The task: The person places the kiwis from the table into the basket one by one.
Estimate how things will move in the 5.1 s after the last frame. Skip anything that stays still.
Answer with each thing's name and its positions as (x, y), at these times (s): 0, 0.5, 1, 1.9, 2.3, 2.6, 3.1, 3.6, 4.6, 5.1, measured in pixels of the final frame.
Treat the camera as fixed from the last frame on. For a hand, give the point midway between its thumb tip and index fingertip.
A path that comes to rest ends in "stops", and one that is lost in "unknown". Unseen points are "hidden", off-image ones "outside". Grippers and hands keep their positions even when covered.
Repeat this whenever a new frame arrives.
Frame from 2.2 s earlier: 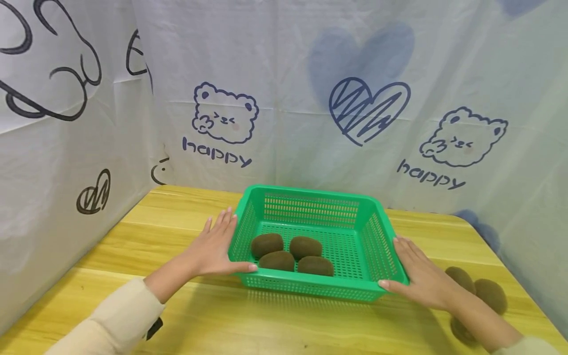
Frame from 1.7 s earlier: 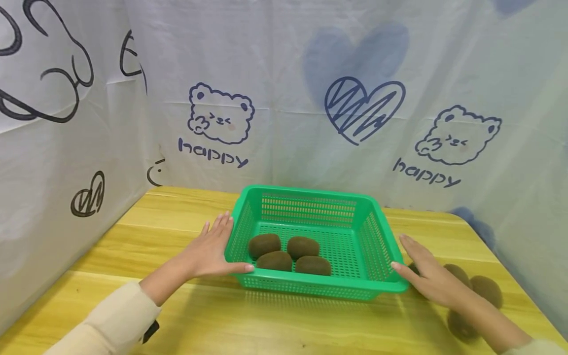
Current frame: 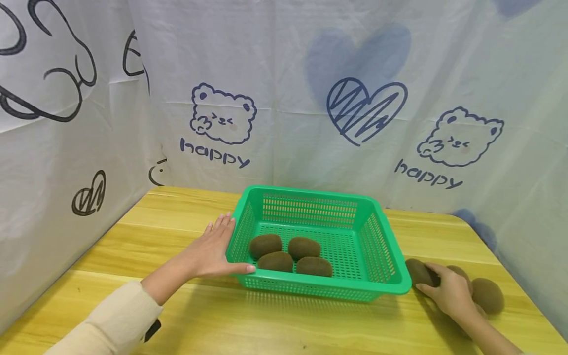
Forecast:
brown kiwi: (422, 275) (422, 273) (420, 259) (414, 226) (385, 224) (363, 227) (344, 241) (338, 258) (341, 262) (341, 262)
right hand: (413, 270) (411, 268) (413, 254) (407, 222) (381, 221) (360, 223) (341, 237) (336, 252) (375, 230) (414, 249)

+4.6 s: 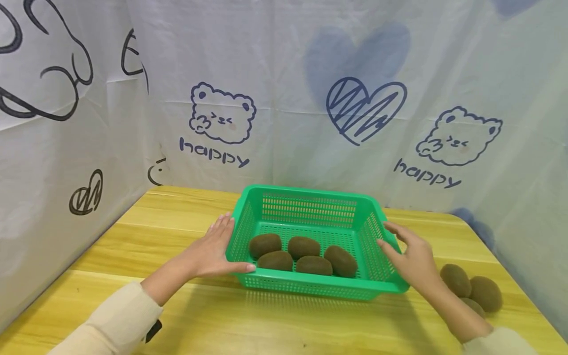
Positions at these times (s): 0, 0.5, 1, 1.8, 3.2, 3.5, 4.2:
brown kiwi: (471, 312) hidden hidden (466, 318) (464, 307) (459, 290) (417, 242)
right hand: (374, 229) (413, 248) (433, 268) (459, 302) (455, 294) (449, 277) (408, 234)

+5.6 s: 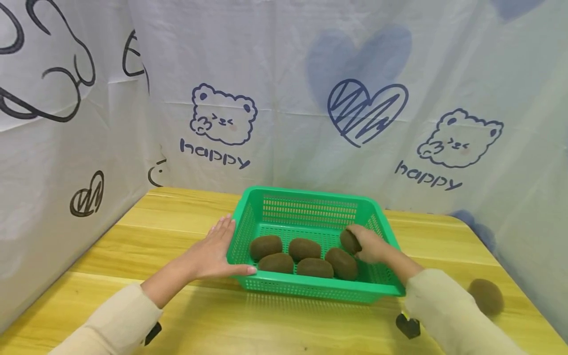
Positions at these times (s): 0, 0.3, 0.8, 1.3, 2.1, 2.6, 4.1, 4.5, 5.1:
brown kiwi: (407, 266) (407, 266) (407, 266) (407, 266) (407, 266) (407, 266) (414, 255) (419, 245) (420, 231)
right hand: (346, 237) (347, 240) (350, 227) (376, 217) (411, 242) (406, 259) (406, 250) (410, 240) (411, 226)

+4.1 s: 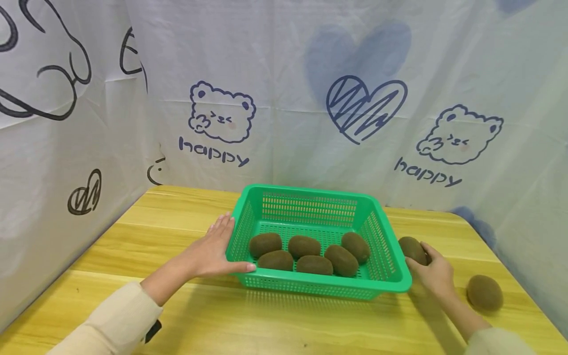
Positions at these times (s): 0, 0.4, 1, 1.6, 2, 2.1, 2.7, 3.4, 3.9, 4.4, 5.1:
brown kiwi: (413, 251) (418, 242) (419, 228) (405, 220) (389, 217) (379, 216) (347, 224) (328, 234) (334, 228) stops
right hand: (405, 247) (409, 237) (410, 223) (396, 215) (381, 212) (372, 212) (340, 219) (322, 228) (337, 222) (354, 215) (390, 218)

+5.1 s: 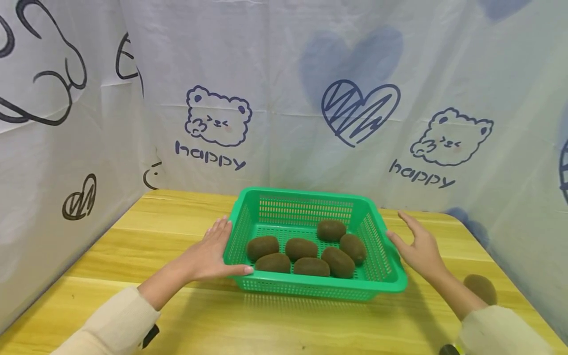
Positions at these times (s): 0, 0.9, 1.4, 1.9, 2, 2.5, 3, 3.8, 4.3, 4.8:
brown kiwi: (480, 291) (480, 291) (480, 291) (480, 291) (480, 291) (477, 290) (479, 290) (469, 284) (456, 274) (447, 260)
right hand: (385, 219) (417, 242) (438, 254) (462, 264) (467, 268) (468, 277) (472, 282) (462, 275) (447, 263) (440, 250)

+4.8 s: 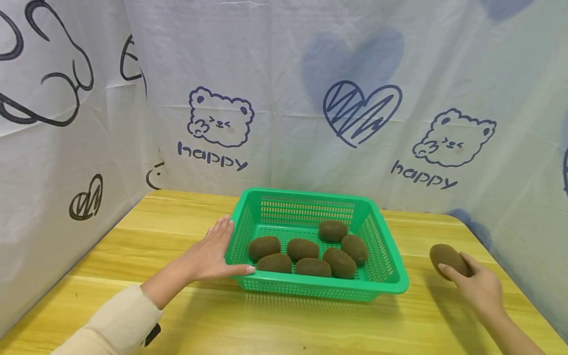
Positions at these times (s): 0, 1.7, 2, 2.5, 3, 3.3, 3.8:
brown kiwi: (448, 261) (396, 222) (379, 217) (347, 218) (323, 225) (317, 227) (316, 229)
right hand: (442, 252) (389, 216) (373, 212) (344, 213) (319, 220) (312, 223) (316, 220)

